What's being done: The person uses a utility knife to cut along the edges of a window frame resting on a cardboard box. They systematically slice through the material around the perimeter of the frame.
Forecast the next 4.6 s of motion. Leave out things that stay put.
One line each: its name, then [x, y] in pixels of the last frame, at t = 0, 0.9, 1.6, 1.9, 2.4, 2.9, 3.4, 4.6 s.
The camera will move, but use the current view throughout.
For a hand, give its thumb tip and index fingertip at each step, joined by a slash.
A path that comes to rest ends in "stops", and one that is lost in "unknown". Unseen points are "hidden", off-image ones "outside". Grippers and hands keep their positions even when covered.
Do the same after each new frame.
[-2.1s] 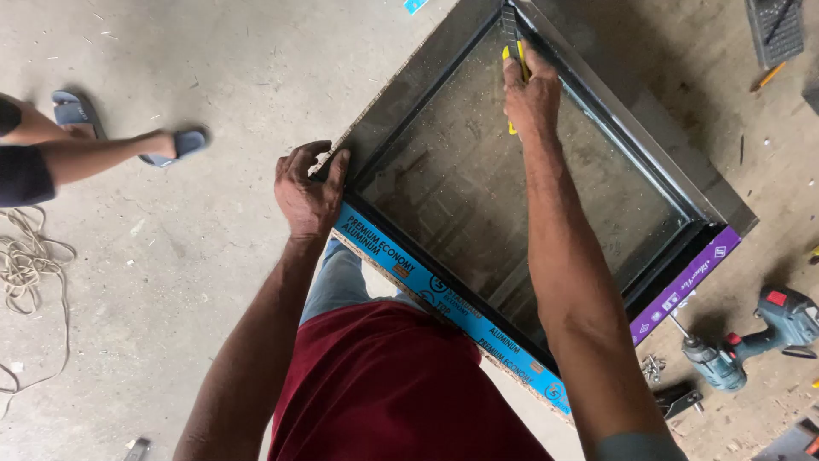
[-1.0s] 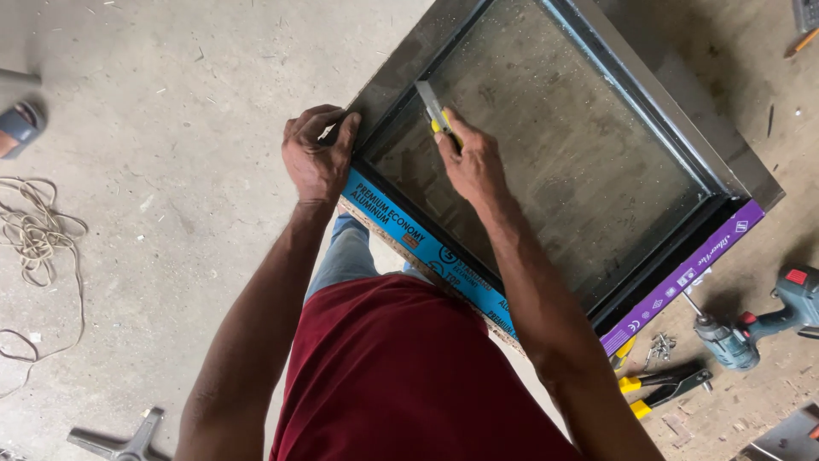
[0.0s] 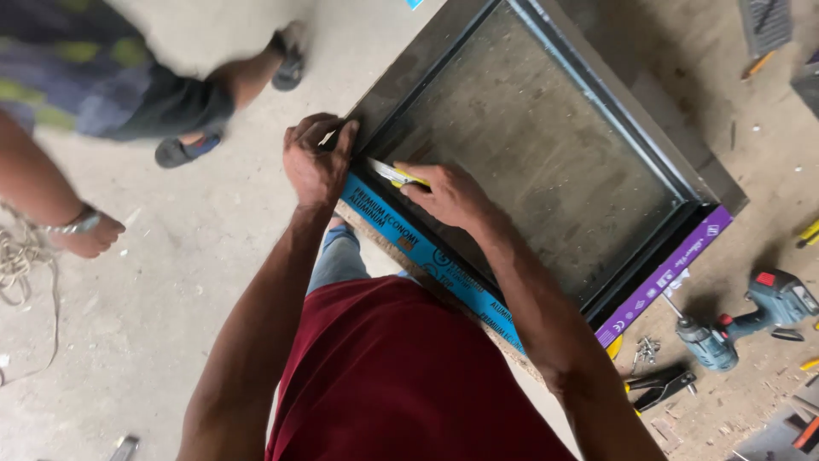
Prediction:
yellow utility knife: [408, 179] [533, 9] [495, 16] [476, 53] [435, 97] [396, 141] [375, 162] [353, 182]
right hand: [408, 189]/[397, 165] [542, 2]/[538, 19] [486, 19]/[486, 26] [469, 54]/[474, 41] [429, 102]/[439, 79] [396, 137]/[400, 142] [374, 164]/[382, 160] [349, 184]/[355, 185]

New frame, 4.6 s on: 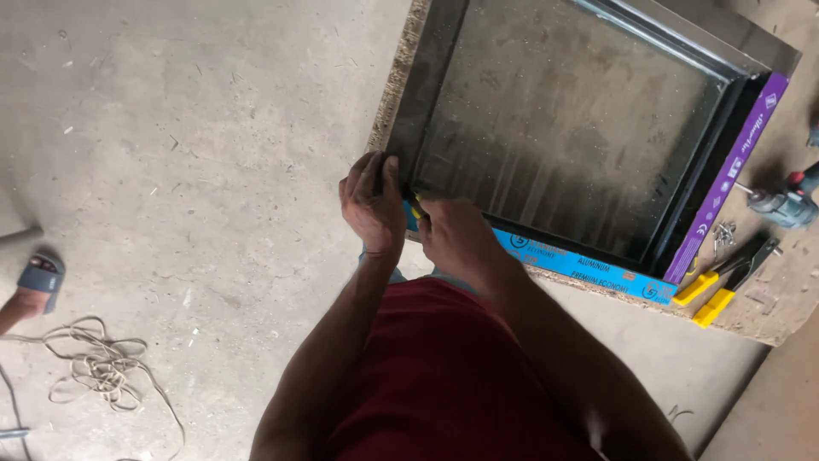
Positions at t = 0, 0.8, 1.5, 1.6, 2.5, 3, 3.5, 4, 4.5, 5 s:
yellow utility knife: [417, 211] outside [472, 1] [471, 3] [460, 45] [477, 15] [441, 156] [522, 6] outside [505, 7]
left hand: [395, 157]/[383, 153] [413, 149]/[388, 134] stops
right hand: [416, 216]/[419, 213] outside [484, 11]/[471, 12] [480, 5]/outside [457, 56]/[457, 50] [475, 29]/[472, 20] [441, 163]/[439, 152] [521, 10]/outside [501, 1]/outside [505, 12]/outside

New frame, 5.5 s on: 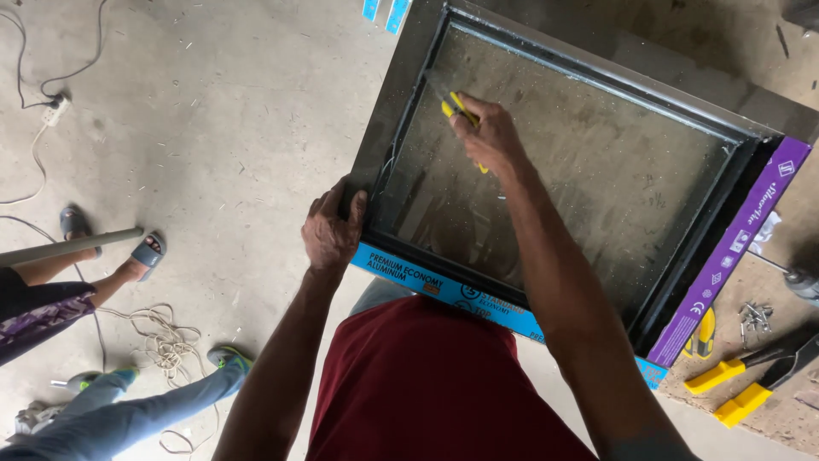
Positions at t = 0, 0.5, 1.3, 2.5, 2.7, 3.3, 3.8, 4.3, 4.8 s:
yellow utility knife: [458, 113] [435, 168] [408, 233] [385, 204] [381, 214] [385, 200] [371, 229] [433, 250] [510, 259]
thin sealant strip: [389, 158] [389, 158] [389, 158] [389, 158] [389, 158] [389, 158] [389, 158] [385, 170] [278, 181]
left hand: [362, 194]/[346, 181] [364, 194]/[347, 180] [365, 192]/[348, 179] [354, 193]/[343, 174] [352, 192]/[345, 171] [349, 191]/[346, 171] [357, 194]/[350, 171] [384, 183]/[381, 174] [337, 245]/[344, 252]
right hand: [453, 118]/[457, 100] [435, 173]/[434, 152] [413, 241]/[401, 221] [377, 222]/[393, 203] [374, 234]/[393, 208] [382, 217]/[398, 195] [366, 259]/[380, 232] [419, 259]/[431, 234] [505, 276]/[510, 240]

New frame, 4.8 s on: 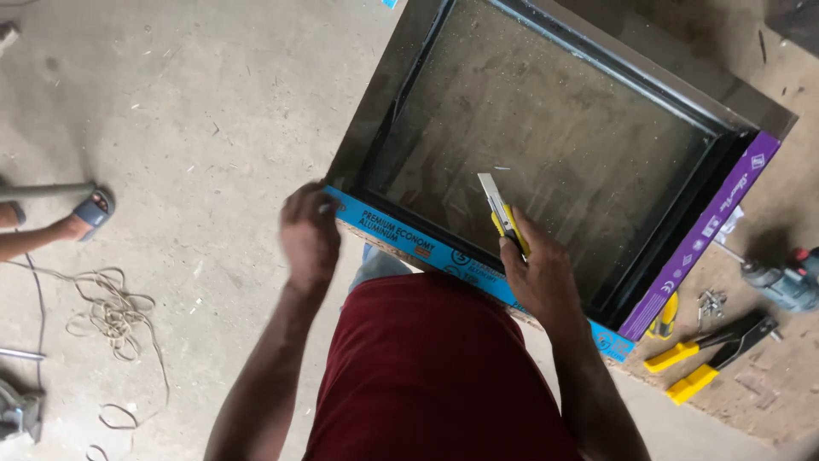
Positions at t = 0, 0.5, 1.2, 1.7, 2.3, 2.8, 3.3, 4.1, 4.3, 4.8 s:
yellow utility knife: [507, 224] [511, 223] [563, 185] [448, 64] [419, 54] outside outside [474, 27] [474, 29] [470, 34]
thin sealant strip: [276, 120] [135, 115] hidden hidden hidden hidden hidden hidden hidden hidden
short sealant strip: [395, 109] [395, 109] [490, 98] [389, 177] hidden hidden hidden hidden hidden hidden
left hand: [330, 199]/[337, 207] [397, 169]/[389, 161] [473, 101]/[477, 112] [374, 187]/[368, 185] [378, 138]/[342, 121] [379, 139]/[342, 117] [375, 134]/[342, 118] [391, 116]/[357, 105] stops
right hand: [501, 240]/[508, 206] [508, 237]/[508, 205] [566, 200]/[564, 164] [476, 65]/[440, 65] [454, 27]/[418, 56] unknown

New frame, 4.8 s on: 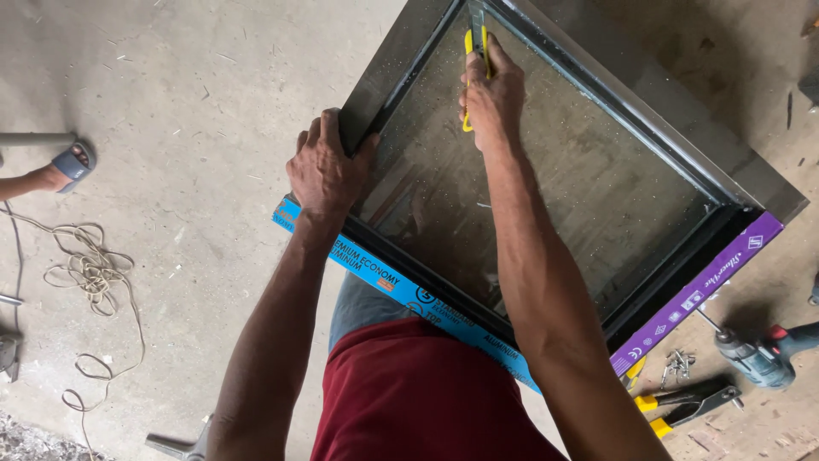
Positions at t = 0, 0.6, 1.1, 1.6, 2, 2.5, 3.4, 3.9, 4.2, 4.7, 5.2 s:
yellow utility knife: [476, 54] [475, 61] [432, 128] [418, 150] [418, 162] [447, 165] [514, 183] [509, 179] [497, 119] [504, 69] [513, 11]
left hand: [377, 140]/[337, 121] [378, 139]/[338, 122] [379, 158]/[339, 117] [372, 164]/[340, 113] [368, 166]/[337, 104] [398, 97]/[405, 88] [408, 104]/[409, 106] [401, 107]/[407, 115] [399, 107]/[400, 115] [395, 104]/[398, 112] [396, 93]/[402, 106]
right hand: [473, 59]/[486, 32] [472, 65]/[480, 36] [428, 137]/[438, 115] [415, 159]/[424, 133] [417, 164]/[414, 136] [446, 171]/[438, 148] [516, 187]/[504, 168] [510, 186]/[505, 161] [505, 129]/[492, 106] unknown

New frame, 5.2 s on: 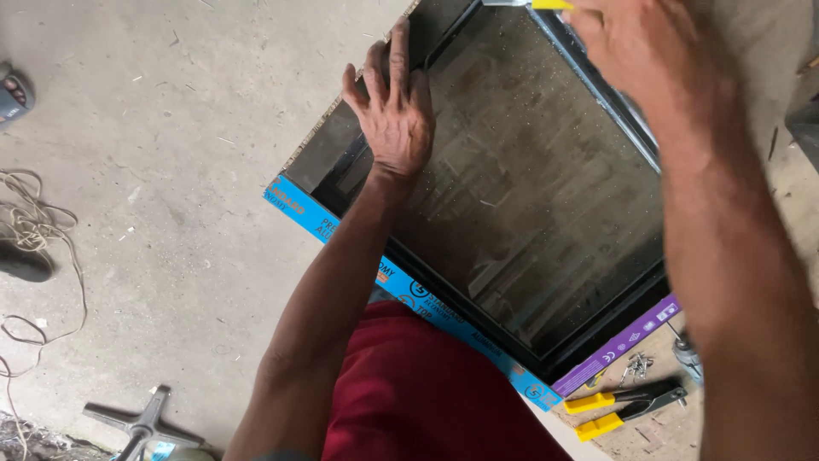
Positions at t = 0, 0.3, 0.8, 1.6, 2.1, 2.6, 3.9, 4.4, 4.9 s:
yellow utility knife: [548, 4] [570, 76] [510, 117] [506, 41] [494, 52] [498, 46] [576, 7] outside hidden
long sealant strip: [449, 35] [454, 35] [448, 5] [470, 2] [467, 8] [465, 3] [507, 12] stops
left hand: [408, 73]/[414, 88] [427, 67]/[423, 74] [400, 22]/[403, 26] outside outside/[405, 0] outside/[402, 0] [511, 42]/[514, 42] [515, 43]/[513, 44] [511, 45]/[508, 49]
right hand: [571, 27]/[565, 0] [555, 87]/[562, 51] [509, 119]/[509, 94] [504, 44]/[517, 19] [491, 57]/[506, 33] [494, 52]/[512, 26] [581, 32]/outside outside unknown

